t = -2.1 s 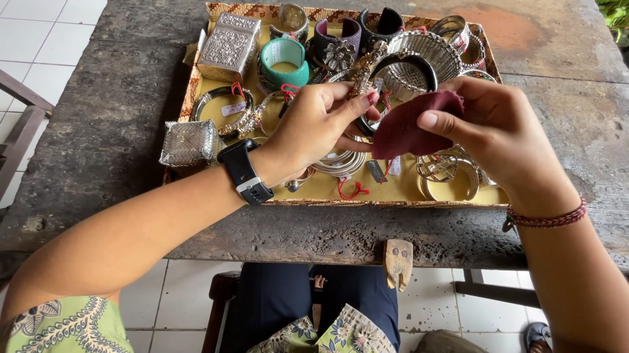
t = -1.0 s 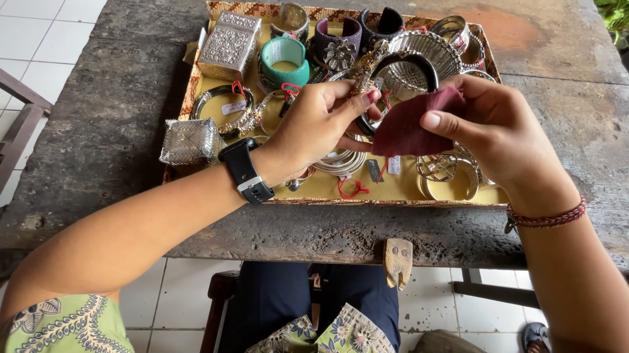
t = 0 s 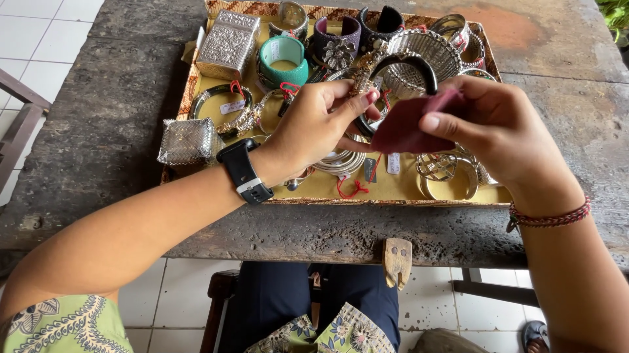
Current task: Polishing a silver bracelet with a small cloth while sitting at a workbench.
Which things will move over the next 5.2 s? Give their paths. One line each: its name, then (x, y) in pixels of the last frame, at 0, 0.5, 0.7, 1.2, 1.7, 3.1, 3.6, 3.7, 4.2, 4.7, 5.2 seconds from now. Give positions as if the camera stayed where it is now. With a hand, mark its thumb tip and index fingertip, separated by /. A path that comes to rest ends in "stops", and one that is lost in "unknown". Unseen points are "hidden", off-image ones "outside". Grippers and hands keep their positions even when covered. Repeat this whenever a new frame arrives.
black and silver bangle: (392, 90) (393, 94) (393, 91) (394, 82) (390, 80) (402, 98) (404, 100) (402, 98) (406, 105) (413, 105) (414, 90)
maroon polishing cloth: (413, 124) (422, 118) (410, 131) (413, 122) (412, 137) (427, 108) (426, 114) (428, 109) (429, 116) (436, 113) (412, 139)
left hand: (373, 98)/(377, 117) (375, 100)/(378, 118) (374, 96)/(376, 116) (371, 94)/(378, 87) (366, 86)/(372, 103) (380, 104)/(382, 118) (378, 106)/(384, 118) (381, 106)/(383, 118) (378, 108)/(390, 120) (389, 119)/(394, 121) (394, 125)/(402, 107)
right hand: (426, 126)/(430, 120) (432, 112)/(422, 113) (423, 127)/(432, 123) (419, 122)/(433, 117) (419, 120)/(425, 109) (439, 102)/(424, 109) (437, 107)/(420, 102) (441, 97)/(424, 106) (438, 121)/(425, 105) (448, 109)/(460, 134) (394, 143)/(408, 122)

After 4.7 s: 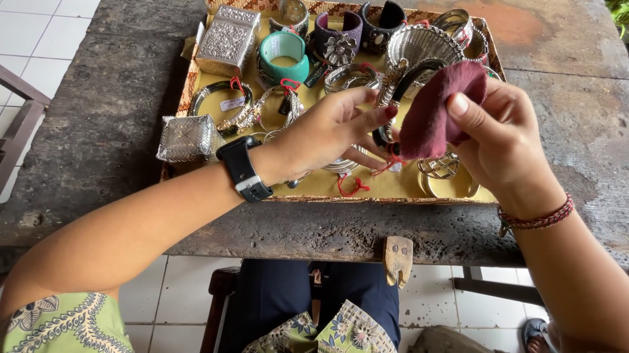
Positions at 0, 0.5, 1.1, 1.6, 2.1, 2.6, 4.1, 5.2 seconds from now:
black and silver bangle: (415, 102) (415, 87) (409, 65) (420, 76) (416, 77) (415, 97) (420, 106) (415, 108)
maroon polishing cloth: (437, 110) (413, 136) (406, 120) (406, 133) (417, 116) (442, 121) (460, 115) (461, 115)
left hand: (389, 116)/(395, 119) (395, 122)/(403, 104) (368, 84)/(387, 82) (380, 97)/(396, 105) (383, 103)/(391, 101) (394, 123)/(403, 106) (387, 121)/(404, 92) (379, 128)/(399, 96)
right hand: (451, 106)/(462, 131) (395, 140)/(409, 119) (406, 110)/(393, 98) (384, 128)/(416, 122) (424, 99)/(428, 96) (421, 105)/(432, 96) (435, 116)/(447, 90) (459, 113)/(460, 101)

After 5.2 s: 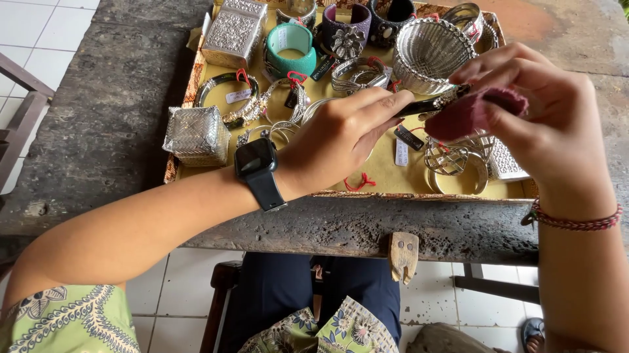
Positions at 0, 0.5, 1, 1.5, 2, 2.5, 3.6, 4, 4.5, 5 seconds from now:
black and silver bangle: (425, 104) (421, 100) (422, 104) (420, 105) (414, 103) (414, 104) (408, 105) (408, 103) (418, 107) (415, 106)
maroon polishing cloth: (472, 112) (455, 101) (465, 105) (459, 111) (449, 109) (450, 108) (437, 109) (434, 109) (458, 106) (455, 107)
left hand: (387, 124)/(409, 91) (391, 125)/(415, 102) (399, 131)/(416, 104) (396, 134)/(414, 107) (397, 131)/(412, 103) (400, 135)/(415, 107) (395, 134)/(391, 136) (384, 128)/(387, 136) (399, 131)/(414, 103) (399, 131)/(412, 105)
right hand: (471, 109)/(471, 97) (449, 118)/(455, 86) (459, 115)/(444, 96) (458, 121)/(443, 96) (445, 121)/(432, 82) (442, 118)/(428, 78) (437, 123)/(424, 90) (436, 124)/(426, 91) (450, 114)/(431, 122) (444, 117)/(424, 85)

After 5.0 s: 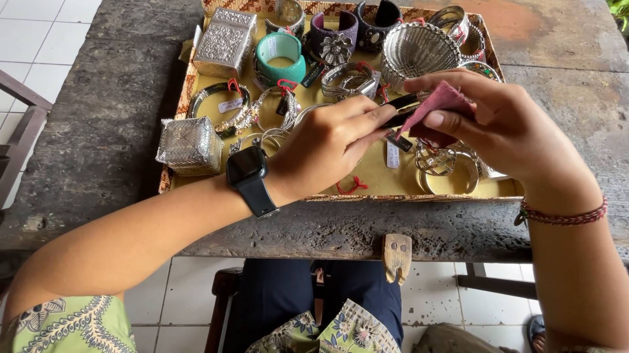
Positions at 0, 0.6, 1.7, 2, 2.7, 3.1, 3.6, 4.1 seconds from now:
maroon polishing cloth: (438, 110) (434, 107) (447, 99) (443, 109) (451, 100) stops
left hand: (385, 134)/(396, 109) (385, 134)/(399, 109) (378, 113)/(388, 86) (377, 108)/(388, 81) (377, 106)/(386, 80) (374, 101)/(379, 71) (380, 108)/(384, 79) (381, 109)/(388, 82)
right hand: (427, 120)/(408, 89) (431, 119)/(411, 103) (444, 103)/(427, 96) (441, 112)/(430, 104) (449, 94)/(437, 97) (455, 91)/(436, 87) (458, 82)/(443, 91) (456, 87)/(442, 90)

